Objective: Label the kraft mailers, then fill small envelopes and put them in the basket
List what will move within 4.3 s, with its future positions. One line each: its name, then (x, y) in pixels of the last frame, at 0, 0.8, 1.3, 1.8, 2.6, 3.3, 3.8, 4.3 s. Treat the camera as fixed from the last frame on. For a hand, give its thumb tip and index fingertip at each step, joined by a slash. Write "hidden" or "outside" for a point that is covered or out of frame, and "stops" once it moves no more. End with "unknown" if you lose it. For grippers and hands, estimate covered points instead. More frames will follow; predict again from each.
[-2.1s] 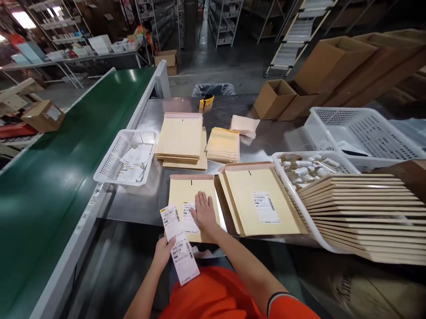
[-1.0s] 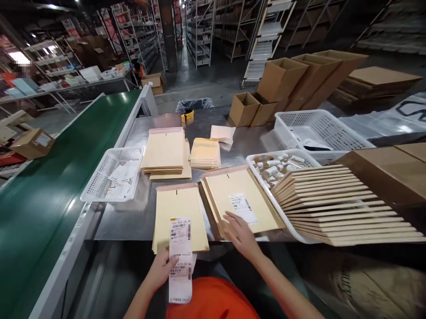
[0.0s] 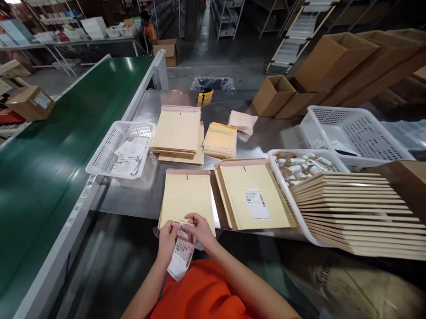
kraft mailer: (188, 198) (188, 198) (188, 198) (191, 205) (259, 196) (255, 195) stops
strip of shipping labels: (182, 253) (186, 242) (172, 224) (165, 223) (193, 229) (189, 238) (181, 256) (185, 247)
white shipping label: hidden (187, 213) (187, 216) (187, 214) (259, 202) stops
white shipping label: hidden hidden (171, 219) (165, 217) (192, 221) (188, 237) (186, 209) (186, 210)
left hand: (179, 223)/(177, 232) (183, 261)/(185, 276) (169, 230)/(172, 229) (158, 233)/(162, 231) (186, 235)/(188, 240) (182, 227)/(181, 235) (170, 260)/(172, 265) (172, 246)/(178, 245)
right hand: (182, 224)/(185, 223) (189, 199)/(190, 192) (180, 218)/(178, 203) (183, 236)/(177, 223) (239, 221)/(235, 209) (187, 212)/(186, 215) (186, 201)/(187, 192) (182, 223)/(181, 206)

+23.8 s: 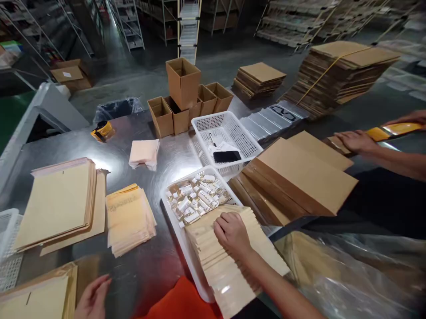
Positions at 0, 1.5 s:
left hand: (106, 279)/(106, 278) (205, 259)/(205, 236)
right hand: (216, 220)/(217, 231) (199, 189)/(201, 178)

